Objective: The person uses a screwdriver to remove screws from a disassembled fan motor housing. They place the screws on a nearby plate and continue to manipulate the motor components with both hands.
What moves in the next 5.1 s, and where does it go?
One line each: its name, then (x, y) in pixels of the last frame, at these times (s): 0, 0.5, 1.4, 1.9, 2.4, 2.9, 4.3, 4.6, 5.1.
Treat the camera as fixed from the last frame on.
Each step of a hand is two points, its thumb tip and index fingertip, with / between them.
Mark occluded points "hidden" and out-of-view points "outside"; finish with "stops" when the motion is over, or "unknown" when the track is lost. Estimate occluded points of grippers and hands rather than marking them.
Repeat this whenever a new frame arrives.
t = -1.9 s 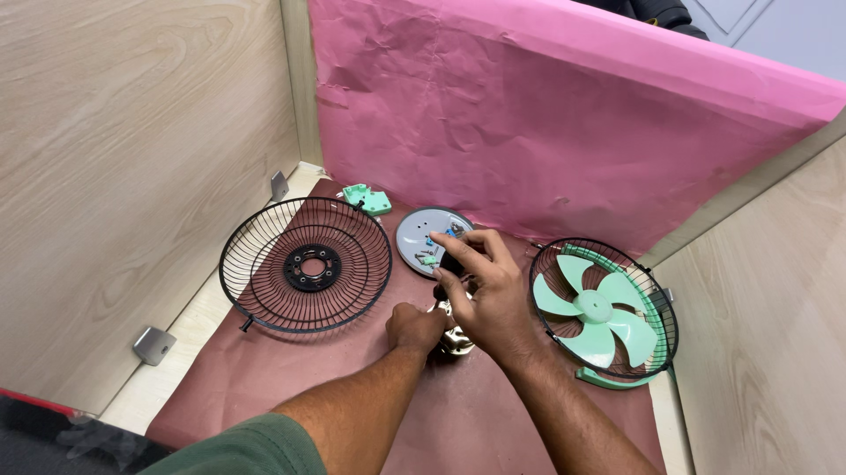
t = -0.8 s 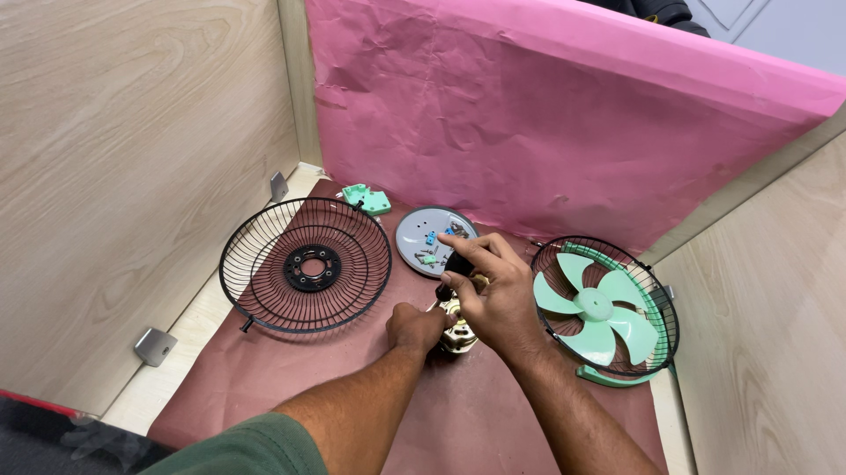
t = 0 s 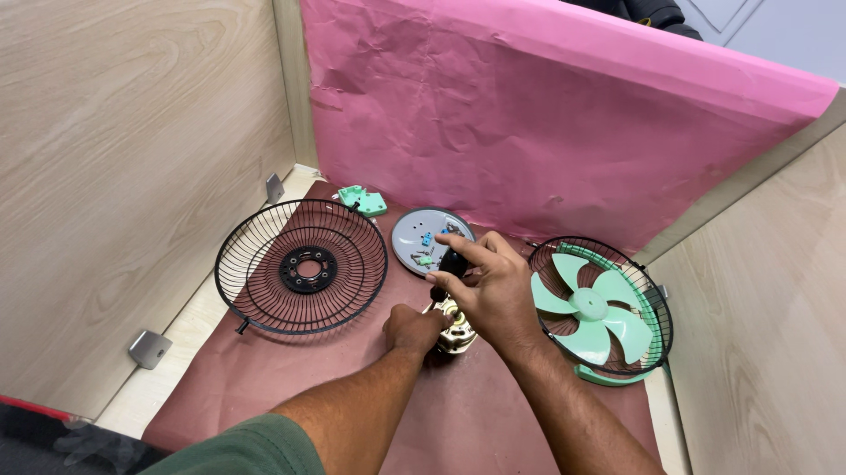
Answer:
black-handled screwdriver: (448, 272) (443, 274) (445, 274) (443, 273) (443, 273) (434, 270) (432, 269) (434, 271) (421, 277)
right hand: (430, 279)/(437, 240) (436, 280)/(425, 235) (435, 281)/(424, 237) (439, 283)/(421, 233) (425, 277)/(428, 238) (428, 278)/(416, 233) (424, 278)/(420, 239) (419, 280)/(427, 232) (422, 290)/(400, 247)

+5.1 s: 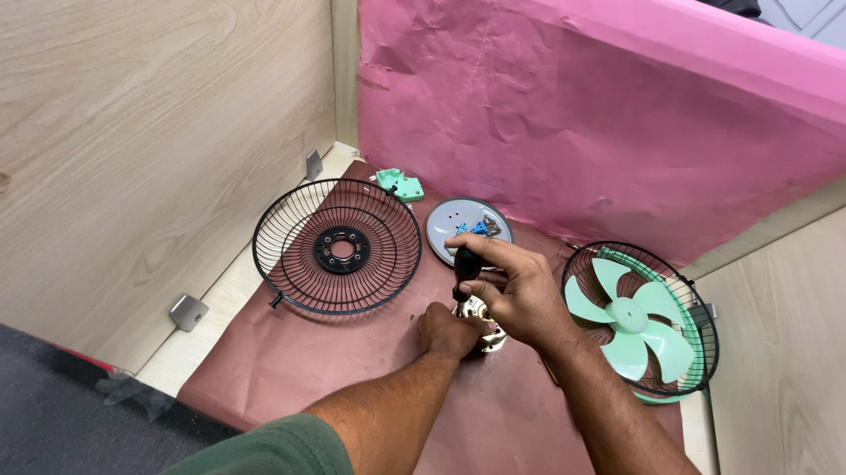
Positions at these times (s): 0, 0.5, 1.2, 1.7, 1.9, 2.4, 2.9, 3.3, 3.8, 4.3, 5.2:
black-handled screwdriver: (465, 272) (470, 274) (468, 273) (472, 274) (477, 274) (470, 283) (485, 292) (479, 294) (493, 289) (517, 303) (576, 357)
metal fan motor: (481, 326) (478, 325) (480, 326) (476, 326) (472, 319) (468, 314) (474, 320) (469, 319) (470, 319) (476, 317) (482, 309)
left hand: (494, 326)/(463, 326) (490, 320)/(462, 327) (490, 325)/(462, 328) (482, 316)/(462, 330) (487, 321)/(463, 329) (492, 319)/(469, 330) (489, 325)/(466, 319) (487, 326)/(464, 331) (485, 326)/(466, 328) (497, 328)/(452, 331) (487, 327)/(453, 308)
right hand: (465, 285)/(447, 239) (463, 286)/(458, 240) (468, 287)/(454, 242) (463, 286)/(462, 238) (464, 284)/(470, 235) (461, 295)/(466, 250) (484, 297)/(473, 252) (478, 302)/(465, 261) (473, 296)/(489, 259) (500, 302)/(527, 261) (609, 379)/(620, 396)

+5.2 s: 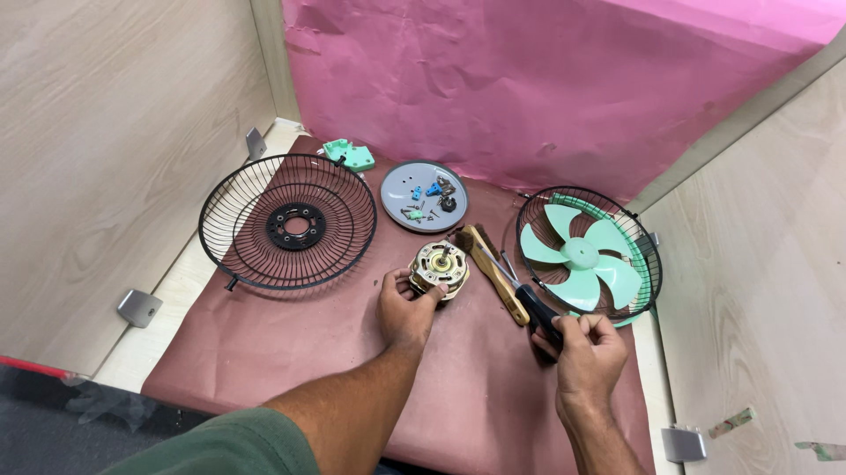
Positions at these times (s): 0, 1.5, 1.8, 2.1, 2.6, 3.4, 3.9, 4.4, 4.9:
black-handled screwdriver: (527, 300) (477, 330) stops
small metal screw: hidden hidden hidden hidden (482, 187) (409, 252) (411, 261) hidden hidden
left hand: (445, 285)/(412, 272) (422, 268)/(411, 253) (423, 263)/(417, 254) (414, 256)/(416, 254) (409, 269)/(406, 264) (422, 269)/(414, 261) (423, 271)/(421, 266) (415, 253)/(421, 268) (411, 258)/(416, 264)
right hand: (560, 316)/(571, 330) (458, 228)/(459, 221) (436, 214)/(425, 204) (429, 222)/(426, 214) (479, 192)/(476, 179) (413, 243)/(408, 240) (420, 255)/(413, 250) (465, 216)/(462, 211) (426, 215)/(429, 211)

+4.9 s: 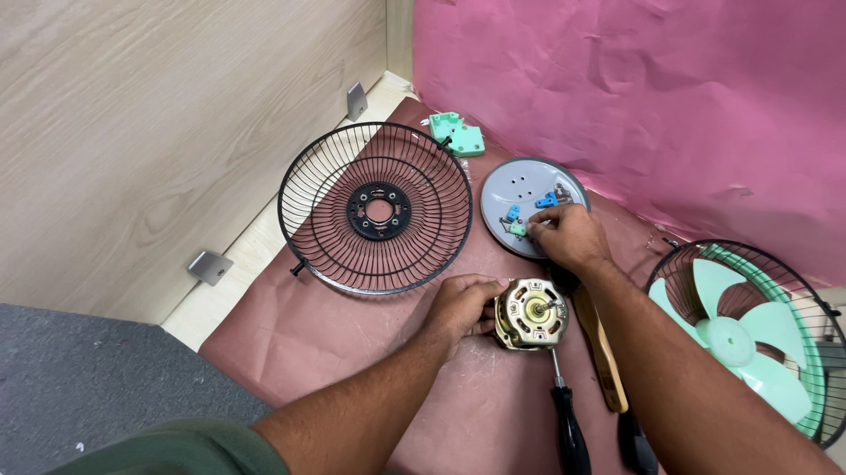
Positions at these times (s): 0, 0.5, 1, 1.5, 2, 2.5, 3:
metal fan motor: (531, 314) (532, 315) (526, 315) (527, 317) (527, 317) (516, 320) (517, 326)
left hand: (502, 285)/(505, 291) (501, 283)/(505, 293) (498, 277)/(492, 277) (506, 284)/(502, 264) (473, 305)/(475, 307) (469, 300)/(479, 307) (478, 291)/(486, 285)
right hand: (531, 230)/(536, 223) (522, 245)/(530, 239) (507, 257)/(503, 251) (515, 271)/(511, 266) (537, 274)/(535, 263) (498, 325)/(506, 288) (503, 338)/(505, 293)

